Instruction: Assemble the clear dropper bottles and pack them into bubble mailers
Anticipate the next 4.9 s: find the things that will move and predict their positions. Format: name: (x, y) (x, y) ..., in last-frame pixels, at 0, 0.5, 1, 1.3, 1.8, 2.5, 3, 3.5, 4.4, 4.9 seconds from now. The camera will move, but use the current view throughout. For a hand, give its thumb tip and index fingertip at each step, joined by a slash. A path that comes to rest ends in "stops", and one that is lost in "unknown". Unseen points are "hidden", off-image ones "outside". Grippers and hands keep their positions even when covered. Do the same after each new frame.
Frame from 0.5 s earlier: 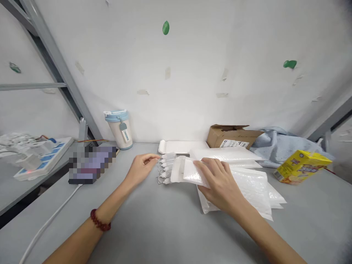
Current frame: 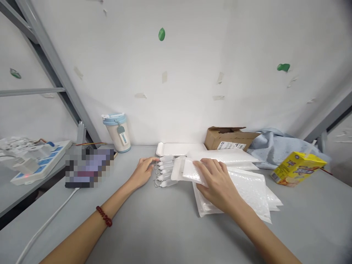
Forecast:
white bubble mailer: (227, 184) (228, 184) (227, 184) (225, 182) (220, 184) (219, 183) (214, 181) (213, 182) (216, 182) (234, 174)
clear dropper bottle: (166, 158) (166, 157) (170, 161) (173, 166) hidden hidden hidden hidden hidden hidden
left hand: (153, 165)/(159, 161) (150, 163)/(158, 159) (155, 163)/(161, 162) (160, 167)/(167, 167) (163, 192)/(186, 180) (161, 179)/(171, 174) (173, 176)/(165, 190) (171, 171)/(168, 191) (174, 184)/(182, 182) (198, 178)/(188, 194)
right hand: (205, 179)/(195, 164) (204, 179)/(195, 165) (204, 178)/(195, 164) (204, 177)/(196, 164) (198, 182)/(190, 169) (201, 182)/(191, 168) (203, 181)/(190, 164) (201, 185)/(182, 175) (197, 188)/(184, 183) (210, 168)/(217, 160)

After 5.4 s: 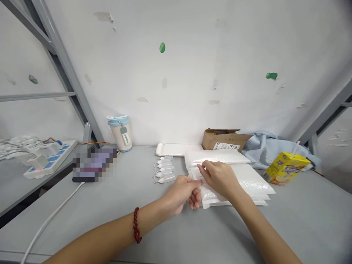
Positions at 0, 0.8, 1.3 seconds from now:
white bubble mailer: (180, 150) (182, 148) (183, 140)
left hand: (204, 180)/(200, 195) (180, 152)/(180, 149) (167, 148)/(169, 150)
right hand: (201, 165)/(207, 173) (204, 162)/(211, 172) (204, 160)/(203, 151)

